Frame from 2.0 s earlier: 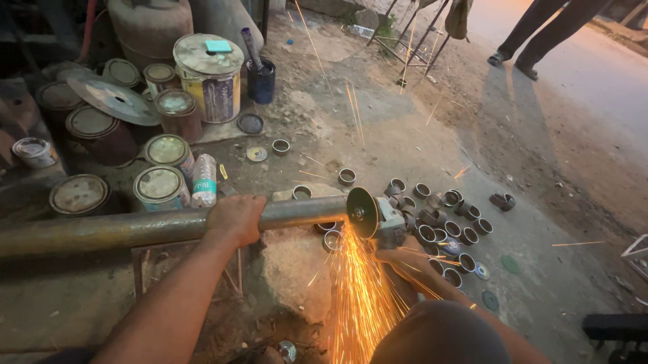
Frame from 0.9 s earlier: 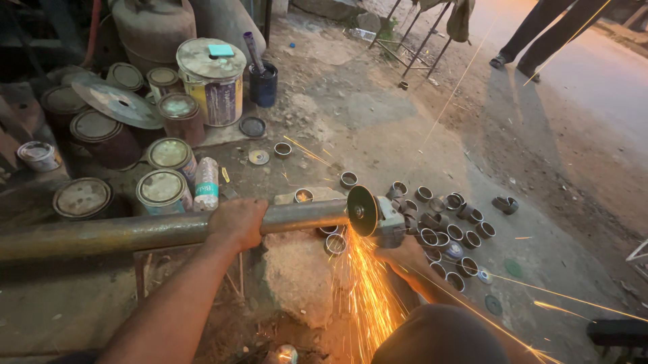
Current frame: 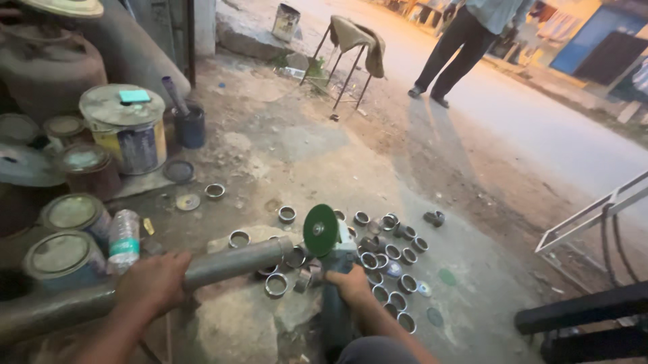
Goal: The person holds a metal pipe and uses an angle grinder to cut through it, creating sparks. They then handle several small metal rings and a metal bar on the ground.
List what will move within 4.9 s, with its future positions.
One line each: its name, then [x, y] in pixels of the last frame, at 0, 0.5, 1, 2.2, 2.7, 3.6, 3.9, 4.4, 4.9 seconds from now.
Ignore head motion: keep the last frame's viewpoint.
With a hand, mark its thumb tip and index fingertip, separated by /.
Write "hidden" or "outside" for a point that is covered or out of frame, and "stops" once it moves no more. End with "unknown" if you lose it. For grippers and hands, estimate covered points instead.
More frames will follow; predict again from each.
angle grinder with green disc: [337, 271] [332, 273] [330, 272] [329, 270] [335, 269] [335, 274] [357, 264] [387, 194] [329, 312]
long metal pipe: [147, 287] [125, 289] [121, 290] [108, 292] [105, 294] [127, 286] [132, 284] [102, 300] [88, 290]
left hand: [181, 286]/[182, 266] [173, 280]/[179, 263] [172, 285]/[179, 266] [177, 274]/[186, 252] [175, 274]/[185, 252] [185, 286]/[189, 250] [178, 288]/[191, 250] [233, 300]/[228, 244] [313, 361]/[313, 362]
right hand: [326, 274]/[325, 266] [322, 279]/[321, 274] [320, 280]/[320, 274] [332, 260]/[321, 273] [339, 259]/[326, 271] [327, 275]/[326, 275] [348, 264]/[347, 260] [381, 193]/[379, 196] [330, 292]/[318, 303]

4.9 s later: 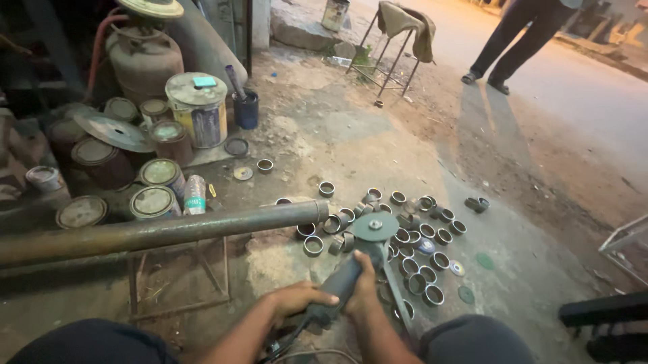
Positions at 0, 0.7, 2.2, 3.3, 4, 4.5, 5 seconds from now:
angle grinder with green disc: [354, 265] [330, 270] [289, 277] [297, 279] stops
left hand: [335, 299]/[336, 303] [326, 325]/[307, 311] [311, 330]/[294, 317] [288, 310]/[284, 305] [290, 310]/[284, 304] stops
right hand: [357, 250]/[346, 259] [317, 271]/[313, 280] [289, 303]/[303, 283] [299, 287]/[310, 286] [300, 285]/[308, 284] [300, 283]/[311, 286] [299, 276]/[311, 283]

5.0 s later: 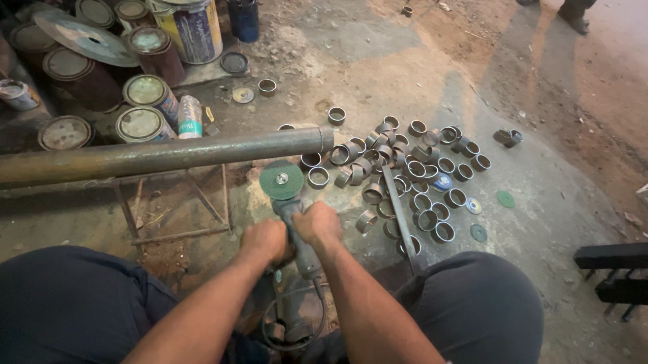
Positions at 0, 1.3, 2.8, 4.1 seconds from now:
left hand: [288, 249]/[277, 240] [289, 165]/[272, 157] [141, 127]/[135, 116] [171, 160]/[167, 134]
right hand: [294, 214]/[307, 221] [402, 176]/[405, 171] [394, 169]/[397, 168] [394, 168]/[390, 156]

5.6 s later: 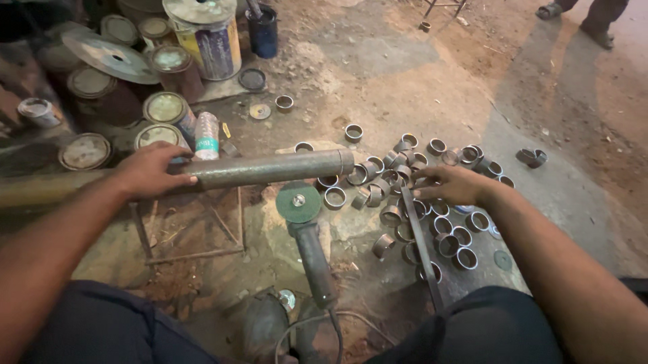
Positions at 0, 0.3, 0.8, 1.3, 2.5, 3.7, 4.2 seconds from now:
left hand: [192, 182]/[189, 154] [193, 181]/[190, 153] [193, 181]/[192, 153] [193, 181]/[191, 154] [193, 177]/[181, 165] [194, 177]/[193, 160] [192, 175]/[190, 158]

